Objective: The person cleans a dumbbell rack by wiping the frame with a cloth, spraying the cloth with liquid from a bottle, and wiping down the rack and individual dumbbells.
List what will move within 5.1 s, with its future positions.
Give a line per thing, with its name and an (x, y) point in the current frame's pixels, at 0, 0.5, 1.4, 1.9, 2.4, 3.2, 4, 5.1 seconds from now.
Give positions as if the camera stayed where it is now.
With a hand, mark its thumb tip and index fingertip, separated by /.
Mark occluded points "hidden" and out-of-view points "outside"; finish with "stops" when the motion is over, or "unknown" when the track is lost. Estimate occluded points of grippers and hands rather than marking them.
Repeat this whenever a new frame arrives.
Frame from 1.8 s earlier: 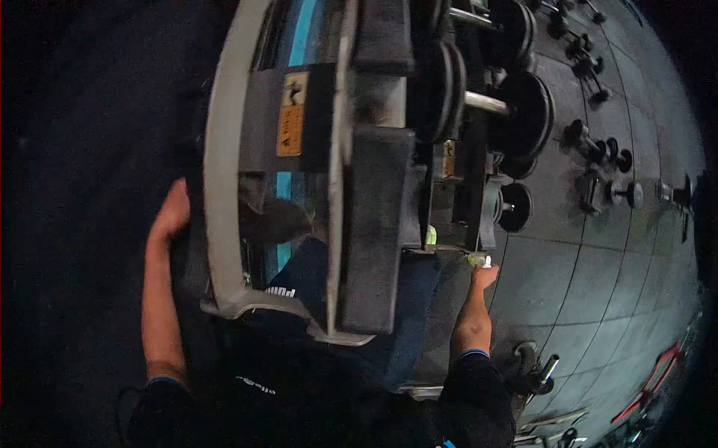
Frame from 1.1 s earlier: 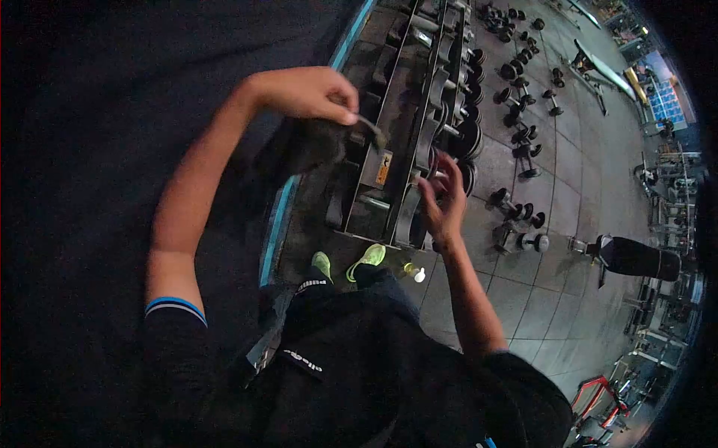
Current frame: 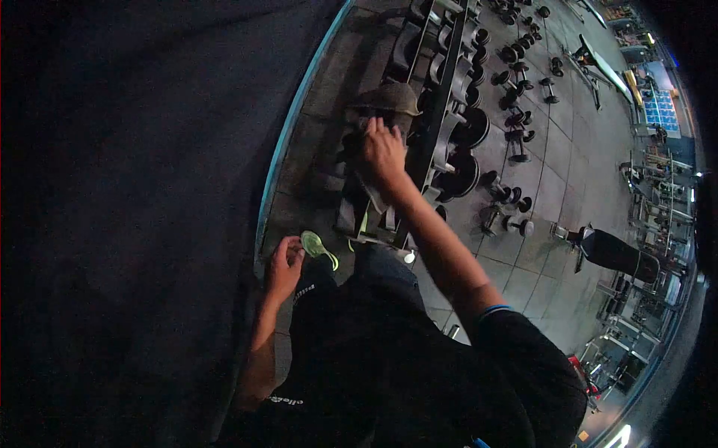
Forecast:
brown cleaning cloth: (381, 114) (364, 150) (342, 182) (328, 206) (330, 208) (401, 43) (391, 66) (402, 70)
left hand: (303, 251)/(298, 238) (280, 283)/(278, 270) (332, 161)/(321, 146) (339, 151)/(333, 141) (359, 162)/(334, 152) (350, 74)/(342, 61) (279, 222)/(275, 203) (294, 220)/(294, 206)
right hand: (363, 135)/(374, 114) (351, 177)/(355, 152) (329, 230)/(331, 199) (368, 195)/(372, 171) (368, 197)/(385, 180) (374, 50)/(408, 33) (382, 45)/(401, 31) (383, 84)/(393, 64)

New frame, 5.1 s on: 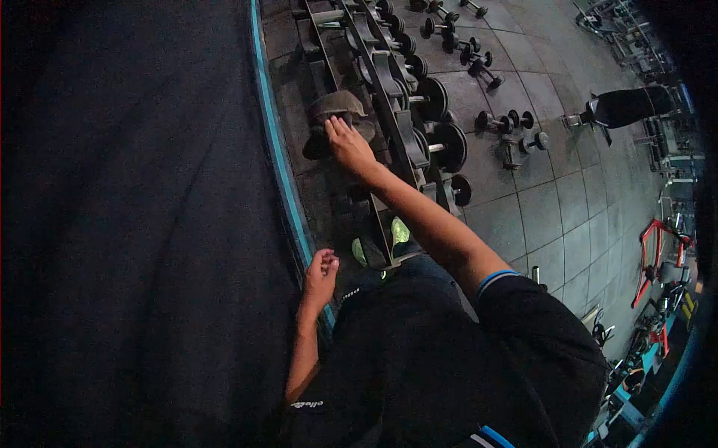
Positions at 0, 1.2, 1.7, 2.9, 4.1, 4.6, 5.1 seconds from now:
brown cleaning cloth: (337, 121) (508, 281) (539, 282) (490, 270) (568, 155) (530, 62) (478, 11)
spray bottle of yellow liquid: (454, 231) (454, 231) (454, 231) (454, 231) (578, 140) (538, 38) outside
left hand: (336, 260)/(331, 252) (489, 284)/(489, 272) (547, 289)/(558, 271) (506, 289)/(496, 296) (578, 174)/(560, 155) (547, 58)/(528, 55) (482, 3)/(467, 6)
right hand: (332, 139)/(329, 121) (527, 294)/(525, 286) (535, 277)/(531, 258) (473, 238)/(476, 229) (583, 136)/(585, 127) (541, 28)/(535, 22) outside

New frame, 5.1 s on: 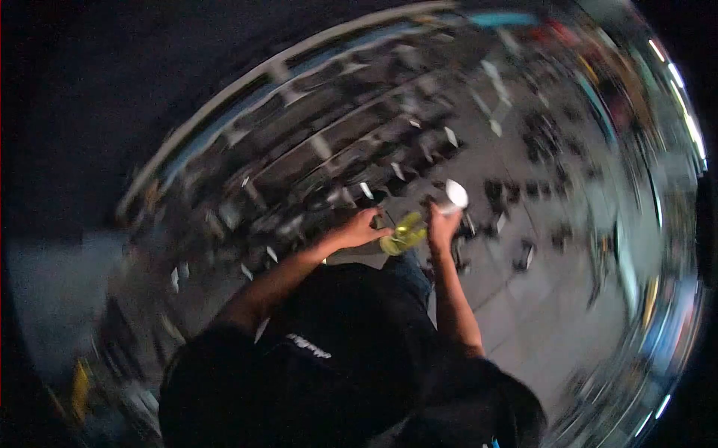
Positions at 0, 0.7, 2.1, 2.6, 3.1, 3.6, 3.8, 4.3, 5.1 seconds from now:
brown cleaning cloth: (376, 233) (310, 220) (160, 303) (163, 294) (203, 311) (218, 304) (214, 302) (192, 323) (197, 315)
spray bottle of yellow liquid: (426, 218) (289, 255) (164, 313) (165, 314) (197, 328) (208, 330) (208, 326) (197, 324) (231, 286)
large black plate dumbbell: (217, 227) (217, 227) (228, 240) (250, 326) (291, 328) (293, 314) (293, 312) (250, 308) (250, 308)
left hand: (393, 237)/(384, 217) (325, 250)/(308, 244) (172, 322)/(164, 308) (172, 321)/(166, 306) (197, 322)/(204, 320) (215, 330)/(214, 321) (208, 319)/(215, 320) (206, 331)/(202, 316) (206, 330)/(205, 325)
right hand: (425, 205)/(434, 194) (308, 205)/(300, 195) (221, 235)/(224, 229) (243, 314)/(250, 306) (283, 319)/(285, 320) (292, 306)/(292, 307) (291, 306)/(295, 306) (194, 331)/(197, 310) (228, 275)/(234, 270)

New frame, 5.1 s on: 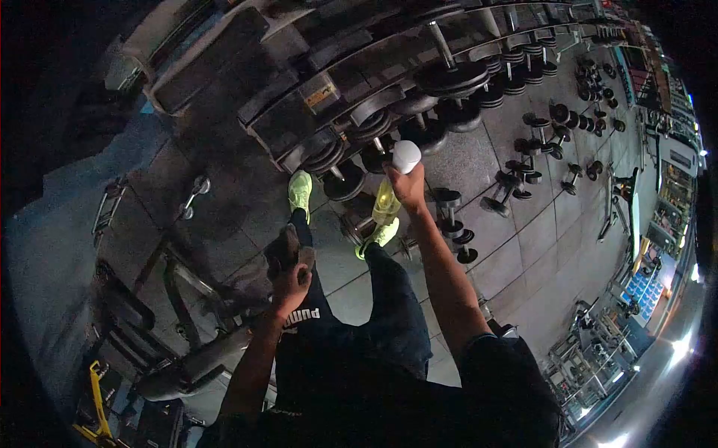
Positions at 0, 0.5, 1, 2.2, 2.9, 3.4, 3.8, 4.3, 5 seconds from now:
brown cleaning cloth: (287, 252) (296, 256) (292, 253) (284, 250) (283, 251) (283, 251) (275, 238) (247, 215) (284, 204)
spray bottle of yellow liquid: (394, 185) (391, 187) (399, 176) (365, 141) (322, 178) (348, 209) (345, 211) (348, 210) (414, 216)
left hand: (312, 274)/(305, 266) (318, 277)/(313, 275) (311, 274)/(307, 273) (305, 270)/(302, 270) (304, 271)/(300, 269) (303, 269)/(299, 264) (289, 259)/(279, 249) (267, 237)/(261, 234) (279, 208)/(279, 202)
right hand: (386, 165)/(393, 157) (389, 159)/(397, 155) (403, 149)/(408, 147) (355, 111)/(369, 102) (304, 161)/(313, 147) (334, 191)/(347, 172) (329, 192)/(339, 176) (338, 202)/(354, 175) (416, 213)/(435, 212)

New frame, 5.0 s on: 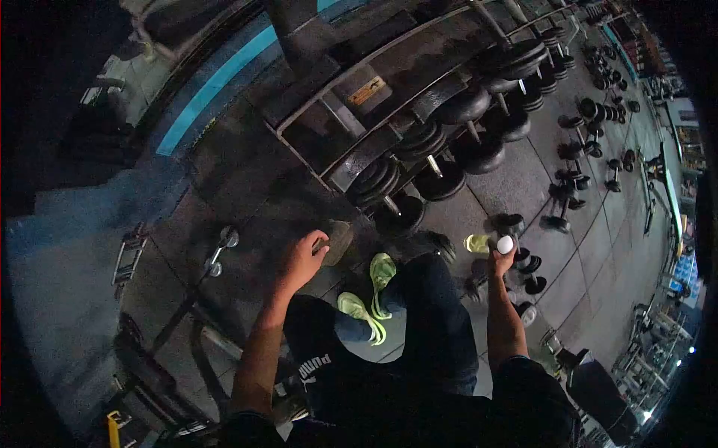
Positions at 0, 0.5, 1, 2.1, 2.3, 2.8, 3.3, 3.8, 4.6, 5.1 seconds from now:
brown cleaning cloth: (333, 242) (359, 244) (377, 266) (360, 233) (360, 225) (354, 231) (347, 235) (361, 243) (418, 206) (442, 225)
spray bottle of yellow liquid: (488, 244) (483, 240) (488, 243) (486, 239) (496, 232) (453, 168) (437, 161) (483, 175) (483, 256) (476, 255)
left hand: (326, 247)/(326, 240) (351, 251)/(361, 249) (374, 264)/(390, 261) (352, 249)/(359, 236) (351, 246)/(357, 234) (349, 251)/(356, 240) (341, 255)/(347, 244) (354, 263)/(361, 251) (409, 222)/(426, 216) (426, 234)/(451, 239)
right hand: (490, 240)/(511, 236) (487, 237)/(506, 234) (492, 247)/(508, 247) (493, 228)/(501, 231) (517, 217)/(524, 216) (469, 135)/(470, 113) (420, 123)/(422, 104) (505, 137)/(510, 121) (490, 249)/(500, 259) (520, 259)/(537, 256)

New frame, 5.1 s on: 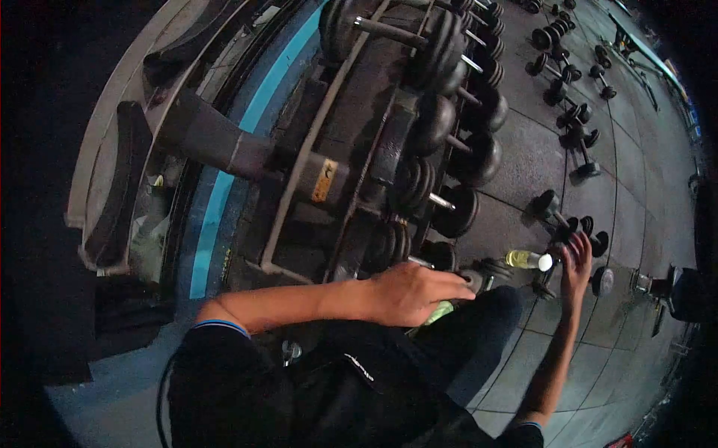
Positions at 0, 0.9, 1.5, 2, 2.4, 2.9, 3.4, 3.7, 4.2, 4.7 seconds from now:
brown cleaning cloth: (454, 287) (470, 349) (373, 231) (413, 199) (343, 129) (339, 125) (341, 118) (343, 109) (321, 130) (434, 115)
left hand: (442, 305)/(471, 296) (381, 368)/(411, 334) (292, 330)/(310, 310) (101, 151)/(127, 69) (130, 51)/(133, 38) (132, 55)/(139, 39) stops
right hand: (566, 250)/(582, 234) (535, 336)/(555, 305) (386, 305)/(404, 303) (380, 186)/(402, 172) (279, 139)/(298, 118) (270, 130)/(300, 109) (268, 126)/(305, 110) (295, 111)/(314, 96) (280, 170)/(286, 166) (376, 168)/(400, 151)

